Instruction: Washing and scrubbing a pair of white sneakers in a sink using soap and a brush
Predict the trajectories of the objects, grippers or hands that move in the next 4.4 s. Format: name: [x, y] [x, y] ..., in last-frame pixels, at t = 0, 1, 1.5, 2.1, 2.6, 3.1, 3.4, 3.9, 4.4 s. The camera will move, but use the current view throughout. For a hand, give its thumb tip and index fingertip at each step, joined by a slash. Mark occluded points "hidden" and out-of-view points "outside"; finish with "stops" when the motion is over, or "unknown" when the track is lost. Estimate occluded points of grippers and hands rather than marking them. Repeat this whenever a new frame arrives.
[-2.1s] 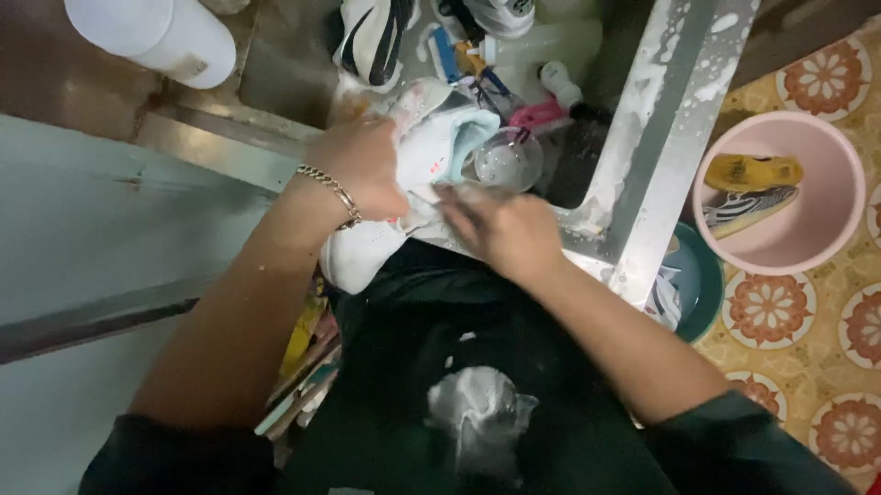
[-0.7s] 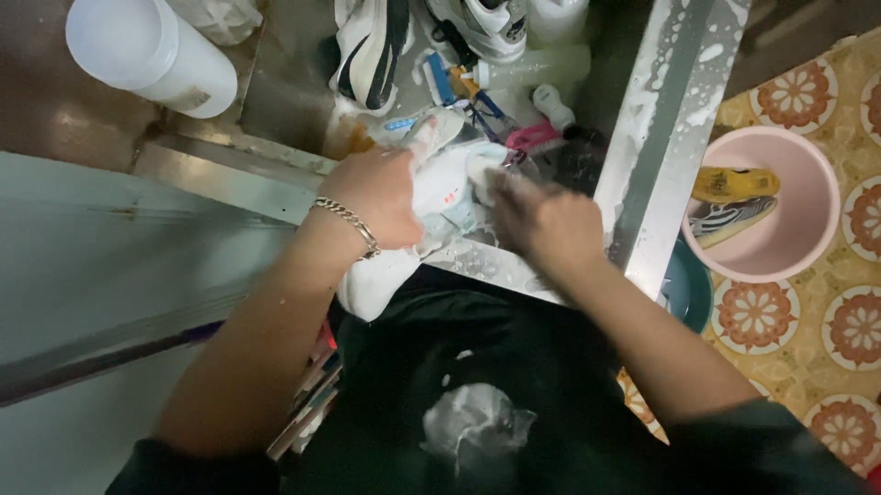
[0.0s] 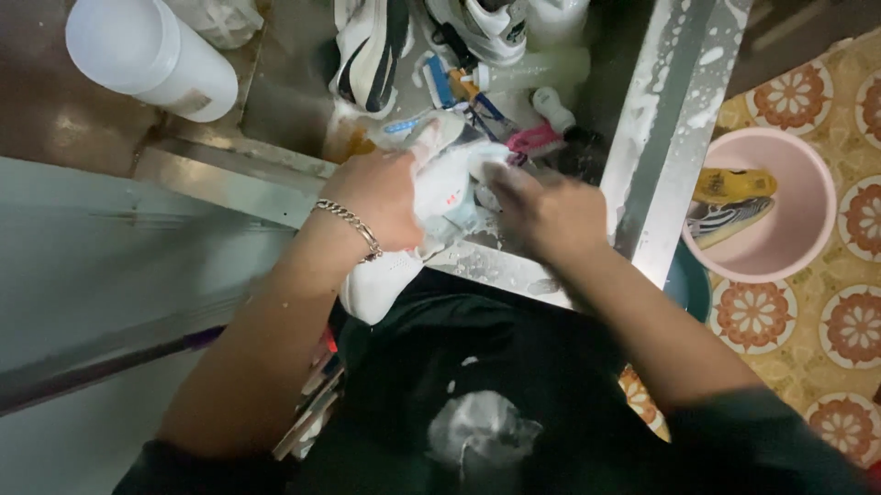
white sneaker with light blue lining: [428, 206] [423, 205] [421, 205] [424, 200] [427, 231] [465, 246] [437, 233] [417, 99] [489, 104]
white scrub brush with gray handle: [501, 182] [508, 181] [483, 181] [503, 177] [586, 189] [506, 153] [447, 195] [556, 171] [472, 220]
left hand: [412, 226]/[409, 181] [406, 220]/[410, 173] [407, 223]/[415, 170] [406, 216]/[408, 171] [410, 238]/[411, 173] [453, 258]/[436, 198] [367, 152]/[395, 155] [363, 173]/[372, 163] [397, 167]/[396, 148]
right hand: [502, 201]/[497, 177] [516, 214]/[528, 188] [477, 199]/[483, 173] [490, 184]/[503, 168] [581, 214]/[591, 205] [487, 238]/[486, 187] [520, 249]/[488, 193] [555, 210]/[562, 171] [445, 228]/[463, 213]

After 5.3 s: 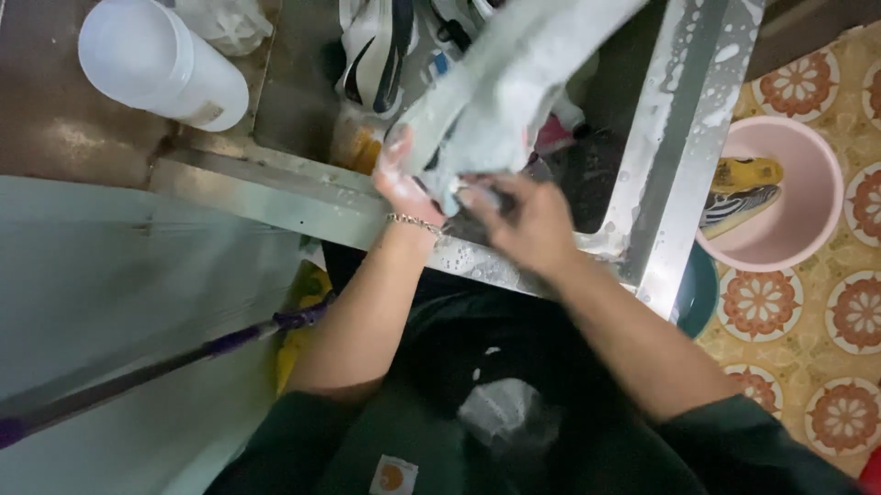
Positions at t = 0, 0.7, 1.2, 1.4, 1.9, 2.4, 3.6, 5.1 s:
white sneaker with light blue lining: [509, 83] [502, 72] [511, 71] [508, 59] [506, 53] [469, 53] [494, 45] [529, 62]
white scrub brush with gray handle: [490, 197] [543, 146] [502, 179] [496, 191] [537, 142] [464, 179] [476, 180] [482, 176]
left hand: [415, 123]/[421, 107] [410, 127]/[420, 115] [412, 126]/[413, 116] [408, 123]/[414, 114] [405, 118]/[410, 110] [397, 113]/[401, 108] [385, 88]/[407, 82] [417, 106]/[423, 91]
right hand: [459, 200]/[468, 192] [514, 158]/[529, 156] [491, 188]/[504, 182] [472, 197]/[484, 185] [510, 148]/[522, 132] [455, 158]/[456, 166] [458, 175]/[461, 172] [475, 172]/[476, 162]

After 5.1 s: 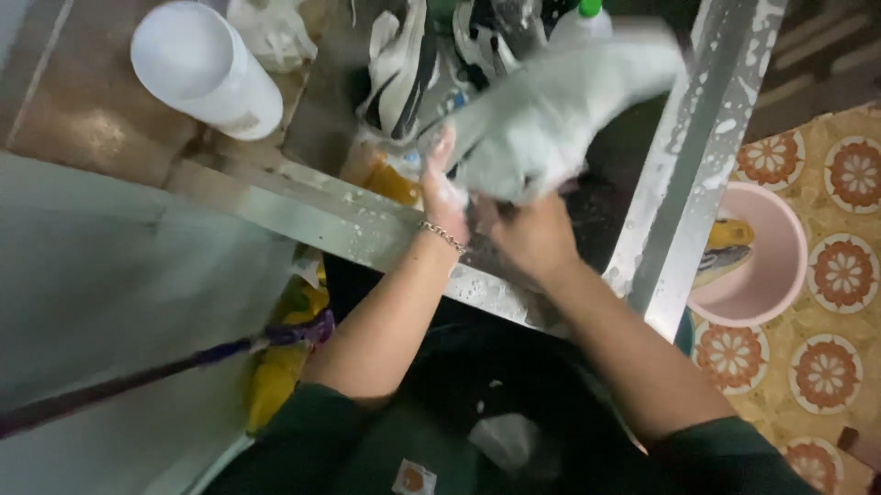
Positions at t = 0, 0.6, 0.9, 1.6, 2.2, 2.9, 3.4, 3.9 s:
white scrub brush with gray handle: [501, 209] [508, 206] [507, 201] [508, 214] [504, 206] [584, 161] [517, 190] [509, 206]
left hand: [442, 137]/[447, 124] [448, 132]/[447, 122] [452, 134]/[455, 124] [474, 116]/[466, 116] [466, 120]/[464, 118] [472, 122]/[468, 119] [460, 116]/[457, 114] [459, 120]/[459, 117]
right hand: [495, 205]/[496, 196] [481, 200]/[489, 165] [490, 195]/[492, 179] [494, 221]/[501, 210] [490, 218]/[496, 203] [568, 174]/[573, 165] [516, 214]/[522, 193] [489, 206]/[494, 195]

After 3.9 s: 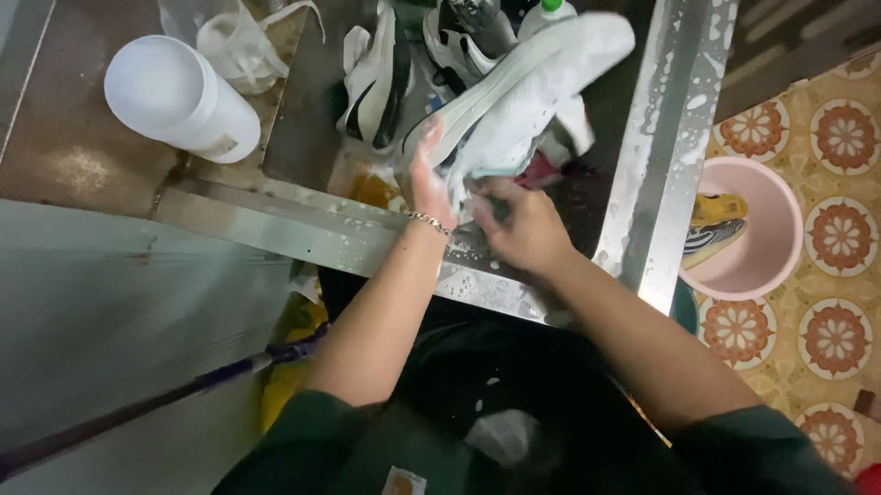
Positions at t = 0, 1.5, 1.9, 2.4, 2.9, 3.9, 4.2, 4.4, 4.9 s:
white sneaker with light blue lining: [520, 99] [513, 94] [518, 88] [500, 76] [516, 69] [504, 82] [585, 207] [553, 238] [485, 269]
white scrub brush with gray handle: [490, 203] [485, 211] [491, 198] [482, 189] [472, 194] [640, 181] [763, 155] [688, 205] [568, 286]
left hand: [433, 124]/[433, 121] [427, 135]/[418, 131] [445, 123]/[415, 134] [417, 124]/[416, 119] [435, 123]/[426, 122] [407, 114]/[453, 127] [463, 167]/[487, 191] [449, 176]/[453, 186] [393, 169]/[404, 158]
right hand: [470, 205]/[474, 194] [462, 217]/[470, 207] [488, 169]/[496, 205] [473, 205]/[487, 198] [468, 183]/[465, 188] [639, 217]/[641, 238] [701, 206]/[715, 230] [721, 250]/[634, 206] [578, 335]/[561, 320]

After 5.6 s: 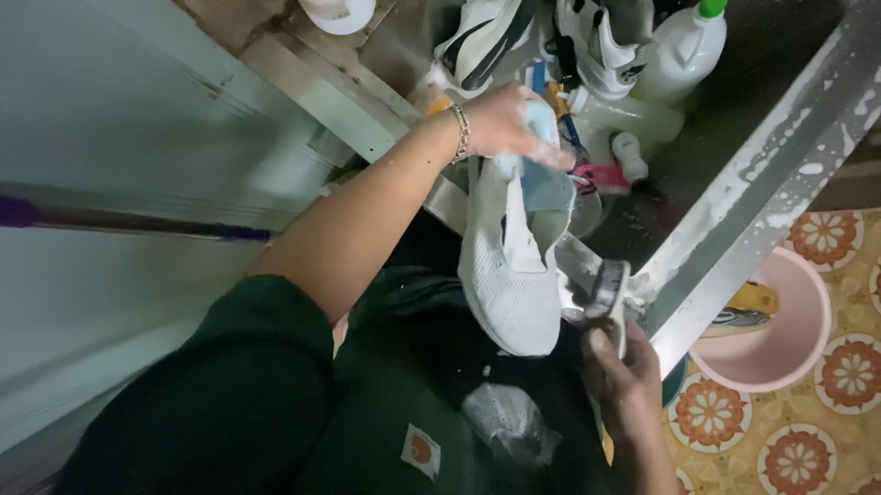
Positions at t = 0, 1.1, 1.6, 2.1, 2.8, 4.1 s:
white sneaker with light blue lining: [519, 234] [554, 255] [587, 270] [554, 279] [566, 272] [566, 267]
white scrub brush with gray handle: [610, 305] [717, 243] [726, 301] [728, 313] [683, 314] [695, 299]
left hand: [574, 168]/[538, 135] [539, 269]/[578, 254] [549, 273]/[633, 252] [531, 305]/[623, 215] [527, 297]/[637, 212] [536, 302]/[638, 204]
right hand: [592, 334]/[586, 313] [589, 265]/[619, 274] [633, 305]/[641, 281] [610, 284]/[627, 270] [583, 287]/[598, 290] [589, 275]/[607, 263]

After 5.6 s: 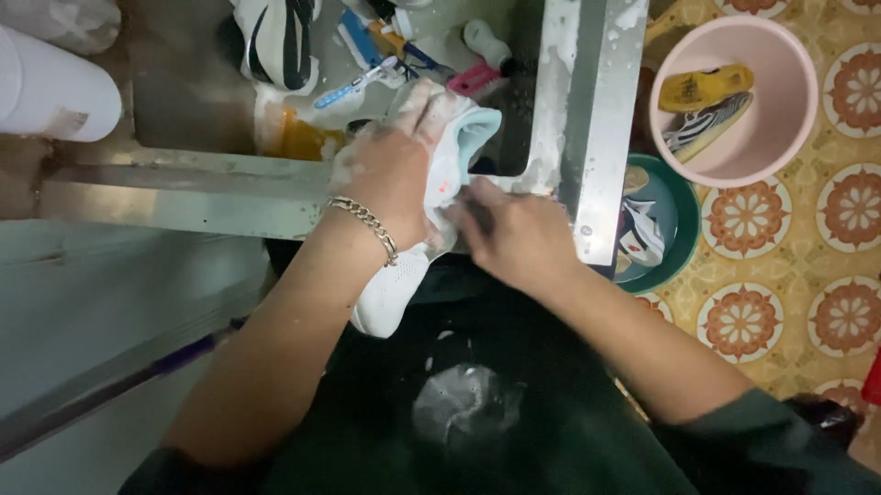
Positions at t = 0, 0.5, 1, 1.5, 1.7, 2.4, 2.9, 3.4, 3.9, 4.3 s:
white sneaker with light blue lining: [429, 203] [436, 202] [428, 195] [360, 210] [346, 220] [379, 226] [439, 283] [452, 295] [448, 299] [445, 303]
white scrub brush with gray handle: [476, 213] [486, 149] [466, 201] [413, 56] [431, 52] [401, 77] stops
white electric cleaning brush: [487, 45] [487, 45] [487, 45] [487, 45] [488, 36] [488, 5] [514, 79] [500, 104] [506, 125] [507, 103]
left hand: [436, 237]/[440, 96] [440, 236]/[440, 98] [436, 210]/[429, 87] [327, 181]/[292, 118] [317, 206]/[271, 153] [339, 101]/[334, 91] [449, 149]/[438, 155] [441, 150]/[440, 145] [427, 151]/[437, 156] [445, 159]/[445, 157]
right hand: [464, 220]/[467, 200] [490, 179]/[489, 142] [456, 214]/[466, 196] [446, 87]/[439, 54] [469, 37]/[471, 27] outside [531, 10]/[540, 28] [461, 65]/[482, 58] [460, 120]/[477, 96] [474, 72]/[495, 37]

